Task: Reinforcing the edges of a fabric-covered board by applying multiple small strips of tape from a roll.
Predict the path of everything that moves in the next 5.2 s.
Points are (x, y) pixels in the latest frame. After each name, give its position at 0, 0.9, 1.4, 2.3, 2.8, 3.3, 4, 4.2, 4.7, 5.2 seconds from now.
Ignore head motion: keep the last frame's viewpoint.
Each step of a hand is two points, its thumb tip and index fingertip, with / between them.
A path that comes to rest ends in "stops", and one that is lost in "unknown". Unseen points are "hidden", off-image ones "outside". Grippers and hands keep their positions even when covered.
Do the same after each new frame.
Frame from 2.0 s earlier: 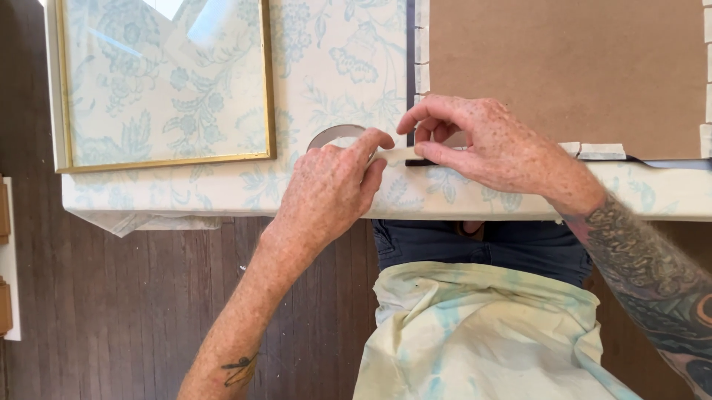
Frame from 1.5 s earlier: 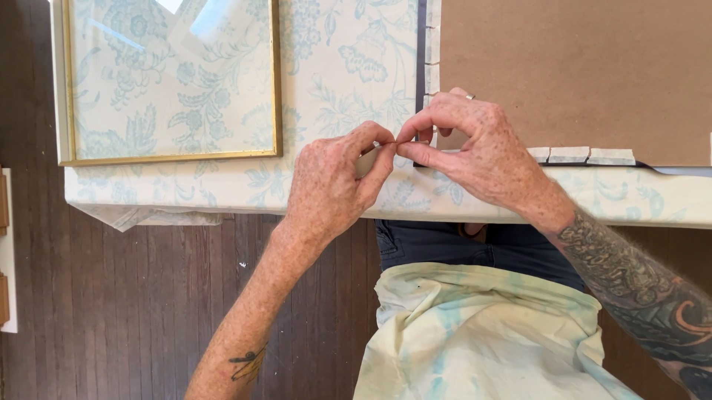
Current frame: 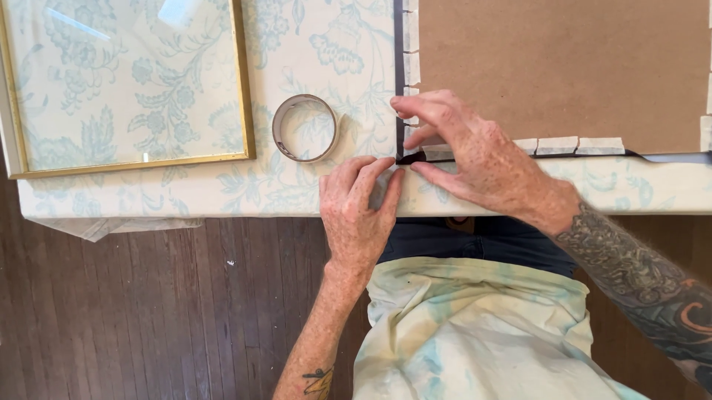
small strip of masking tape: (399, 114) (402, 122) (396, 116) (416, 150) (415, 149) (408, 158) stops
left hand: (398, 169)/(390, 161) (399, 165)/(399, 163) (392, 162)/(395, 151) (389, 157)/(372, 139) stops
right hand: (413, 166)/(396, 107) (413, 161)/(401, 108) (412, 153)/(395, 90) (425, 157)/(432, 121) (425, 155)/(421, 129) (413, 160)/(418, 147) (407, 158)/(417, 146) (406, 156)/(418, 146) (404, 159)/(416, 145) (401, 162)/(414, 144)

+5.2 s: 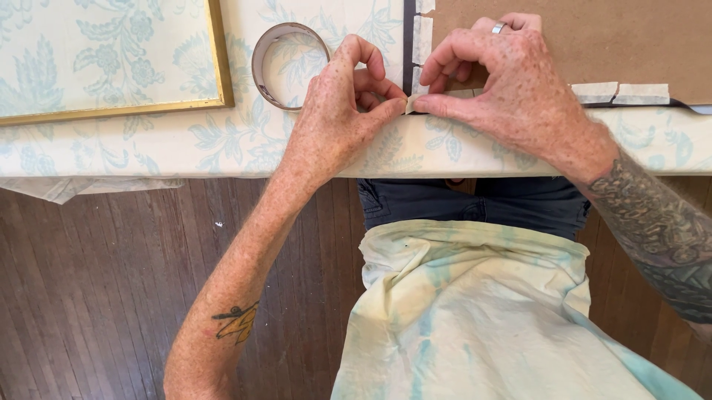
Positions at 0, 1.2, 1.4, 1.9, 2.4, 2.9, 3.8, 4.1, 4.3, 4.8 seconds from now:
left hand: (400, 104)/(375, 83) (401, 108)/(380, 80) (399, 108)/(380, 80) (399, 109)/(385, 84) (400, 109)/(384, 84) (402, 108)/(382, 84) (411, 106)/(409, 103) (416, 99)/(404, 104) (415, 99)/(407, 97) (415, 98)/(409, 94)
right hand: (412, 109)/(429, 87) (421, 107)/(426, 81) (422, 103)/(430, 81) (437, 93)/(425, 69) (424, 119)/(420, 74) (420, 112)/(429, 105) (434, 110)/(433, 101) (428, 102)/(439, 100) stops

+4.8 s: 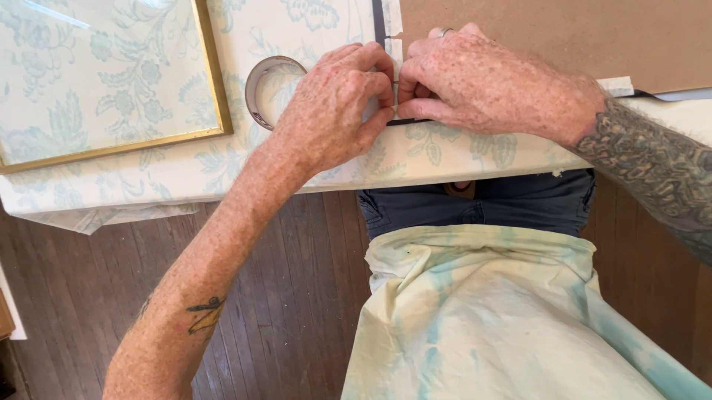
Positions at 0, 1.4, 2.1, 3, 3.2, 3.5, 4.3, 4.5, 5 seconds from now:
left hand: (390, 110)/(383, 107) (376, 98)/(377, 104) (375, 99)/(374, 91) (382, 110)/(372, 96) (387, 122)/(363, 84) (386, 116)/(355, 93) (375, 102)/(362, 94) (381, 108)/(361, 94) (382, 102)/(365, 91)
right hand: (401, 112)/(414, 111) (400, 113)/(420, 103) (401, 108)/(435, 103) (401, 112)/(415, 99) (410, 115)/(422, 105) (409, 114)/(427, 97) (410, 148)/(396, 103) (425, 143)/(413, 105) (419, 158)/(420, 103)

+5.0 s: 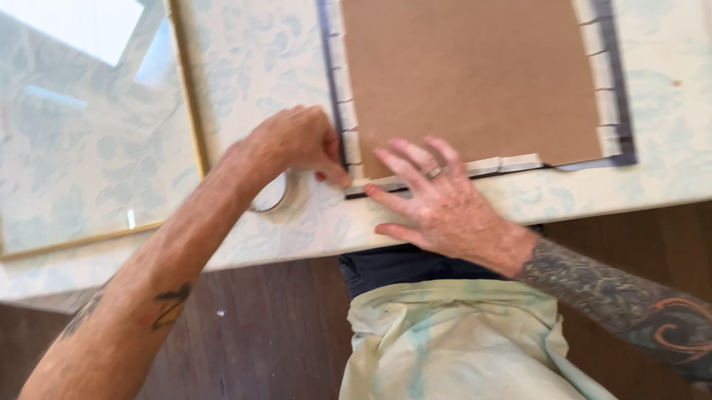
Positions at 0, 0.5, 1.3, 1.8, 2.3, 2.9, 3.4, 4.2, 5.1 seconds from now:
left hand: (344, 185)/(330, 177) (345, 167)/(335, 164) (464, 182)/(451, 122) (367, 220)/(334, 176) (430, 232)/(370, 179) (389, 236)/(347, 191) (392, 234)/(351, 194) (376, 229)/(345, 197) (375, 220)/(347, 199)
right hand: (376, 230)/(370, 188) (519, 182)/(522, 145) (633, 114)/(627, 70) (625, 162)/(643, 114) (497, 207)/(492, 167) (382, 206)/(360, 179) (384, 212)/(368, 174) (360, 191)/(379, 184) (373, 177)/(400, 168)

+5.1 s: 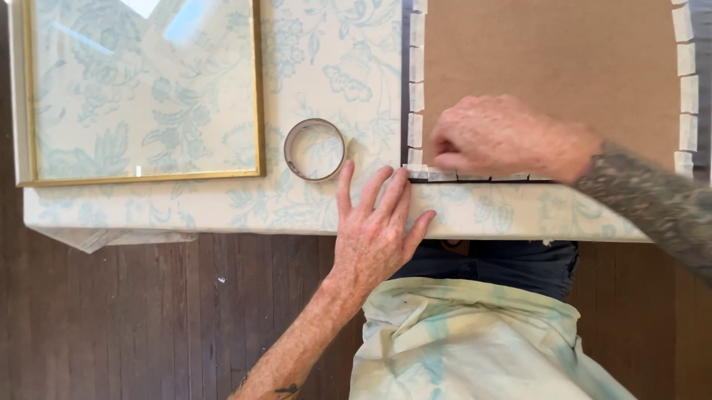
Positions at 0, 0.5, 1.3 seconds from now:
right hand: (433, 165)/(462, 160) (430, 172)/(452, 167) (430, 175)/(451, 171)

